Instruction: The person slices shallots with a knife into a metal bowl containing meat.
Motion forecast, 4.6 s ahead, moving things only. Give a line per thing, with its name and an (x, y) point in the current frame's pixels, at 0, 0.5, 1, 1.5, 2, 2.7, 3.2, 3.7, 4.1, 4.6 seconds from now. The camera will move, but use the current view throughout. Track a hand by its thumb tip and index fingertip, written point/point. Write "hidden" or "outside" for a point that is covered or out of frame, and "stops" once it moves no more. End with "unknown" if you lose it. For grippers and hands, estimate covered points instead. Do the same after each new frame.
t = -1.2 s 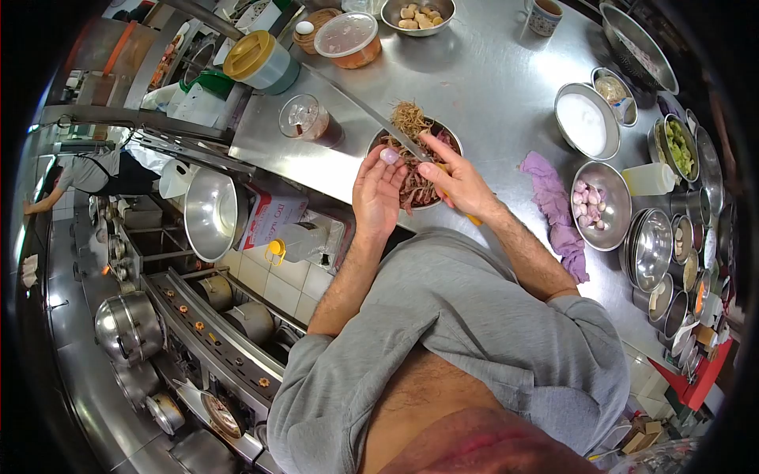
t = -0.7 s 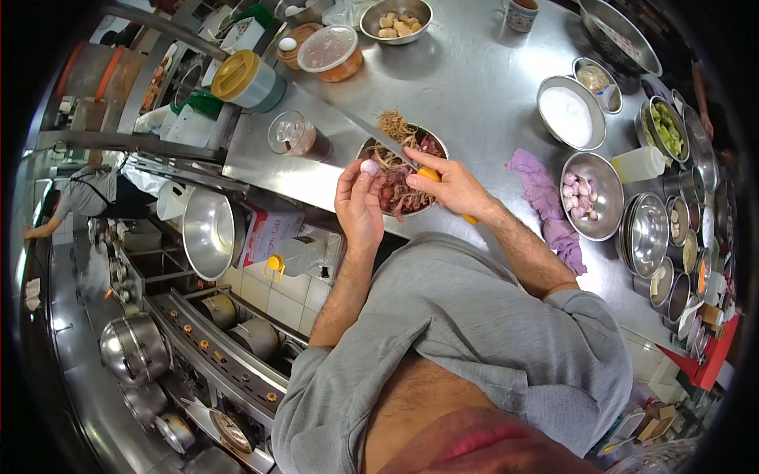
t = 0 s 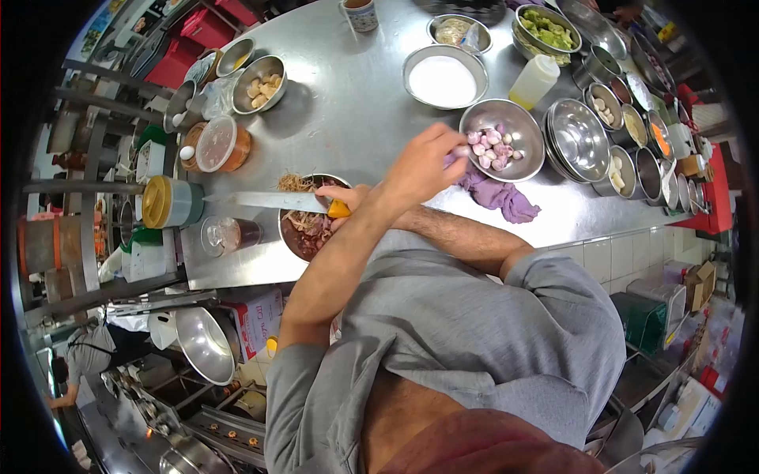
long knife with yellow handle: (296, 203) (336, 160) (333, 158) (334, 162) stops
left hand: (463, 161)/(461, 143) (311, 271)/(318, 262) (328, 300)/(339, 277) (329, 303)/(324, 275) (339, 307)/(351, 281) (337, 293)/(332, 269) (331, 299)/(326, 269) (333, 300)/(331, 270) (335, 301)/(332, 272) (336, 299)/(337, 273)
right hand: (334, 228)/(316, 192) (358, 192)/(349, 154) (359, 185)/(354, 145) (361, 184)/(357, 146) (360, 183)/(357, 147) (358, 181)/(358, 146) stops

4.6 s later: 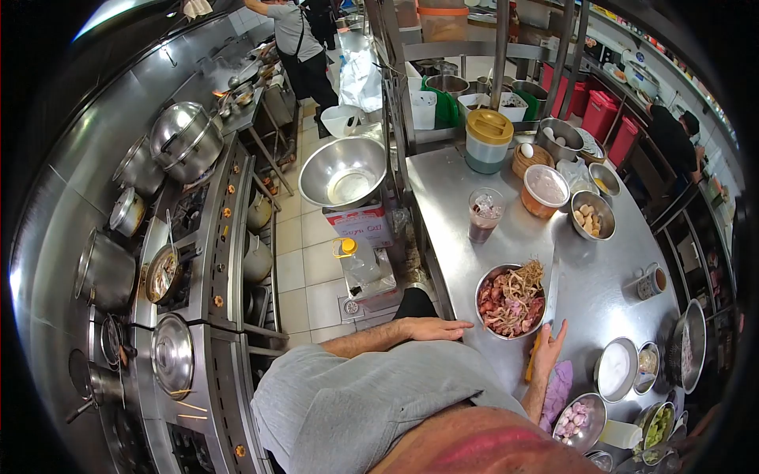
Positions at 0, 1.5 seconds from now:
right hand: (547, 326)/(564, 320) (536, 337)/(558, 325)

